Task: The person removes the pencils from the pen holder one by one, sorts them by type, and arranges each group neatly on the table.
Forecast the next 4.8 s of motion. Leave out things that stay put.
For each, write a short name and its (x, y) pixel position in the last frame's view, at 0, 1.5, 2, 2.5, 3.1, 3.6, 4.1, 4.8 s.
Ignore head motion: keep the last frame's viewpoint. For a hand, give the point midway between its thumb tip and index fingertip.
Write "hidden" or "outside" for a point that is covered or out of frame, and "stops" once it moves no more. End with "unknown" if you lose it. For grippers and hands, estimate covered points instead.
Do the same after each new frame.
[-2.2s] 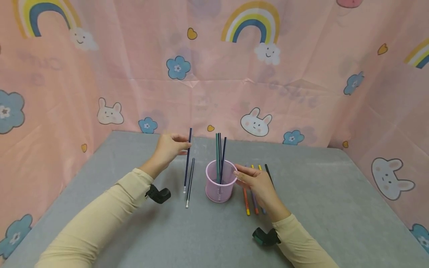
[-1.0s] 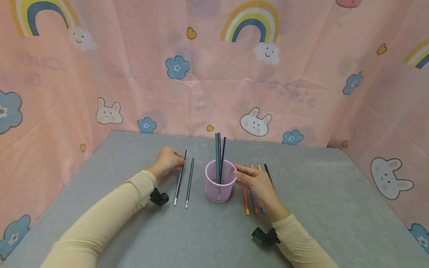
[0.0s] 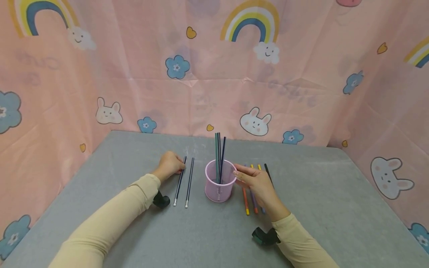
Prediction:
green striped pencil: (217, 165) (217, 165) (217, 165) (217, 165) (216, 163) (212, 156) (209, 148) (203, 142)
left hand: (190, 166) (220, 149) (223, 148) (224, 148) (222, 146) (218, 140) (215, 132) (208, 126)

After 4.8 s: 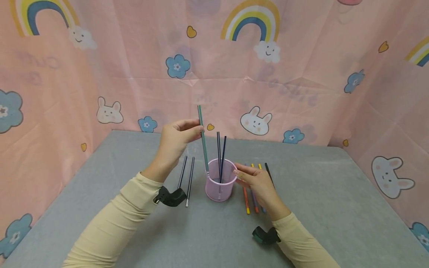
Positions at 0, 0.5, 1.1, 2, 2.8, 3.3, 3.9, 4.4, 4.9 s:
green striped pencil: (204, 141) (194, 147) (184, 155) (177, 169) (173, 176) (173, 178) stops
left hand: (209, 125) (201, 130) (193, 138) (188, 151) (184, 159) (184, 163) (182, 162) (195, 149) (216, 145)

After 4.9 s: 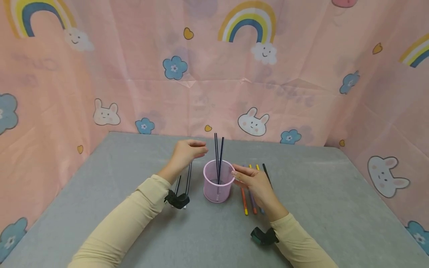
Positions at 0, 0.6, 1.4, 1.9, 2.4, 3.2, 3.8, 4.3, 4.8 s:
dark striped pencil: (217, 165) (218, 164) (215, 159) (212, 146) (205, 141) (181, 162) (170, 169) (161, 170) (161, 173)
left hand: (214, 146) (222, 147) (222, 143) (219, 131) (210, 125) (191, 143) (181, 149) (174, 152) (173, 156)

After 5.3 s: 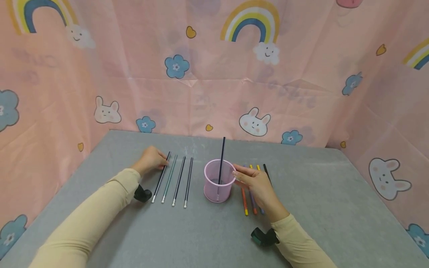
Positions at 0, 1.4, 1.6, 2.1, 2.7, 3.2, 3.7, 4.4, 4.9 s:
dark striped pencil: (221, 165) (221, 165) (221, 165) (221, 166) (221, 167) (222, 161) (215, 149) (195, 143) (171, 147)
left hand: (175, 162) (211, 147) (218, 147) (227, 149) (230, 153) (232, 145) (222, 129) (200, 122) (178, 126)

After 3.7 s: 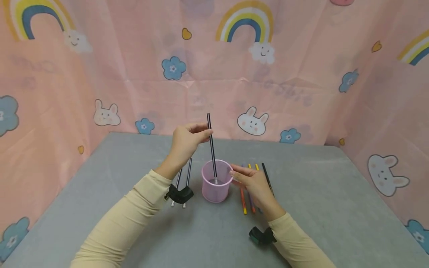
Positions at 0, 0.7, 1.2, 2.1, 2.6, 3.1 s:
dark striped pencil: (212, 149) (192, 142) (168, 147) (153, 166) (150, 173) (150, 176)
left hand: (218, 129) (196, 122) (175, 127) (166, 146) (163, 155) (164, 159)

